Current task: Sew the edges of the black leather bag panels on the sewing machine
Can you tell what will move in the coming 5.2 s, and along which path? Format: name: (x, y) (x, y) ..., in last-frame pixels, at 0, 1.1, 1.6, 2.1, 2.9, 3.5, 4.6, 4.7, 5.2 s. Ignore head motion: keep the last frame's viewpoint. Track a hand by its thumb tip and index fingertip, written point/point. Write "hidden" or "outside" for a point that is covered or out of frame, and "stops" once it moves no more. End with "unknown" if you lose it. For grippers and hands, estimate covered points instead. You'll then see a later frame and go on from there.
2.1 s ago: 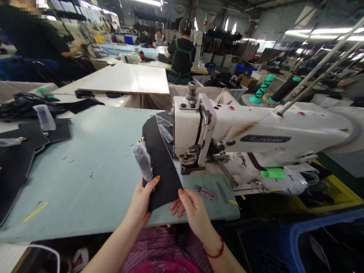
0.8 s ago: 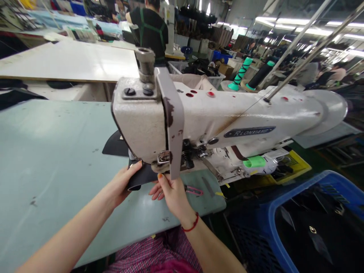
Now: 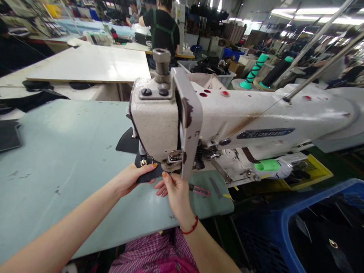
black leather bag panel with wrapped handle: (139, 155) (140, 155) (129, 168) (127, 183) (135, 187) (135, 187) (135, 187) (135, 187) (127, 184)
black leather bag panel with wrapped handle: (131, 146) (131, 146) (131, 146) (131, 146) hidden hidden (151, 107) (153, 111) (140, 121)
pink thread snips: (200, 190) (200, 190) (200, 190) (202, 191) (206, 193) (171, 196) (201, 197) (200, 191) (201, 186)
left hand: (157, 168)/(157, 167) (154, 169)/(153, 172) (159, 180)/(157, 177) (168, 183)/(169, 177) unknown
right hand: (166, 171)/(158, 186) (163, 170)/(158, 186) (169, 171)/(171, 190) (177, 175)/(177, 187) (210, 195)/(206, 192) (172, 201)/(172, 193) (202, 201)/(200, 196) (202, 194)/(202, 188) (172, 185)/(169, 191)

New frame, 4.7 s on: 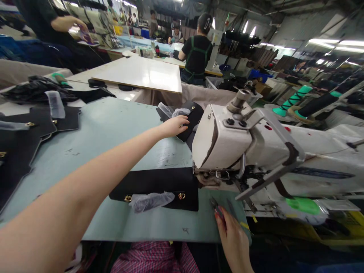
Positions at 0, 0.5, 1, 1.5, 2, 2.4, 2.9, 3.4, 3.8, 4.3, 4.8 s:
black leather bag panel with wrapped handle: (156, 189) (150, 184) (149, 189) (150, 189) (152, 184) (152, 187) (152, 186) (148, 182) (145, 181) (149, 179) (159, 181)
black leather bag panel with wrapped handle: (187, 122) (178, 130) hidden hidden hidden hidden hidden hidden hidden hidden hidden
left hand: (188, 127)/(190, 123) (164, 223)/(167, 200) (168, 198)/(172, 189) (169, 195)/(172, 186) (176, 189)/(175, 179) (174, 182)/(173, 172) (174, 182)/(173, 172) (175, 184)/(176, 176) (177, 179)/(174, 175) unknown
right hand: (219, 215)/(218, 209) (195, 197)/(189, 202) (194, 202)/(197, 217) (194, 196)/(200, 212) (195, 194)/(197, 208) (197, 200)/(191, 212) (197, 200)/(191, 213) (194, 201)/(190, 216) (195, 195)/(191, 213) (195, 185)/(190, 202) (195, 181)/(190, 197)

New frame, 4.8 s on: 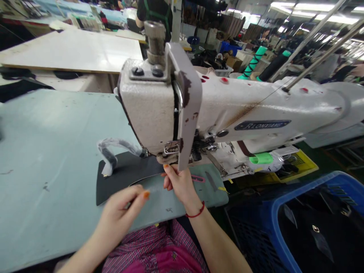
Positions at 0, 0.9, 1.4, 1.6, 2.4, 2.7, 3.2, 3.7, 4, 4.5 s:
black leather bag panel with wrapped handle: (130, 173) (124, 173) (120, 169) (120, 171) (127, 194) (129, 201) (131, 206) (132, 225) (156, 224) (161, 211)
left hand: (147, 192)/(144, 202) (162, 167)/(160, 177) (161, 162)/(156, 174) (161, 162)/(157, 172) unknown
right hand: (165, 163)/(164, 180) (167, 167)/(166, 179) (163, 176)/(161, 187) (162, 179)/(159, 192) (163, 188)/(163, 202) (174, 181)/(174, 194) (159, 168)/(151, 170) (159, 170)/(162, 185) (163, 170)/(165, 183) (167, 193)/(169, 201)

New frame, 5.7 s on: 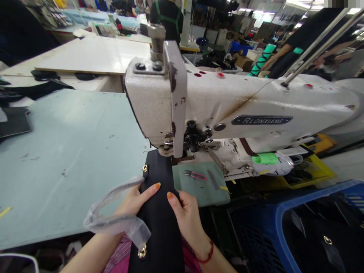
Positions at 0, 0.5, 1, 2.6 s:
black leather bag panel with wrapped handle: (158, 212) (158, 212) (157, 204) (149, 174)
left hand: (159, 183)/(157, 180) (160, 183)/(160, 183) (160, 175)/(159, 174) (156, 152)/(160, 149)
right hand: (170, 194)/(175, 210) (170, 193)/(176, 210) (170, 184)/(174, 200) (167, 159)/(170, 177)

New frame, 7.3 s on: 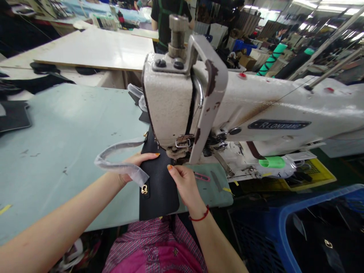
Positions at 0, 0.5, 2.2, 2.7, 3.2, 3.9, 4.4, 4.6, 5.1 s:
left hand: (159, 158)/(162, 156) (160, 156)/(163, 155) (160, 154)/(162, 153) (160, 154)/(162, 152) (160, 159)/(162, 156) (169, 174)/(168, 167) (166, 167)/(168, 163) (165, 165)/(167, 163) (162, 153)/(164, 148)

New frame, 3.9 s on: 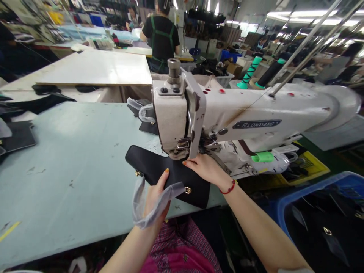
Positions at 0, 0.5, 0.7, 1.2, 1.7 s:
black leather bag panel with wrapped handle: (168, 176) (168, 174) (166, 172) (164, 167) (156, 160)
left hand: (172, 175)/(170, 169) (169, 169)/(170, 166) (168, 167)/(169, 166) (165, 157)/(165, 152) (156, 132)/(157, 134)
right hand: (185, 161)/(189, 170) (186, 162)/(192, 169) (186, 161)/(189, 168) (180, 164)/(186, 175) (176, 172)/(171, 176)

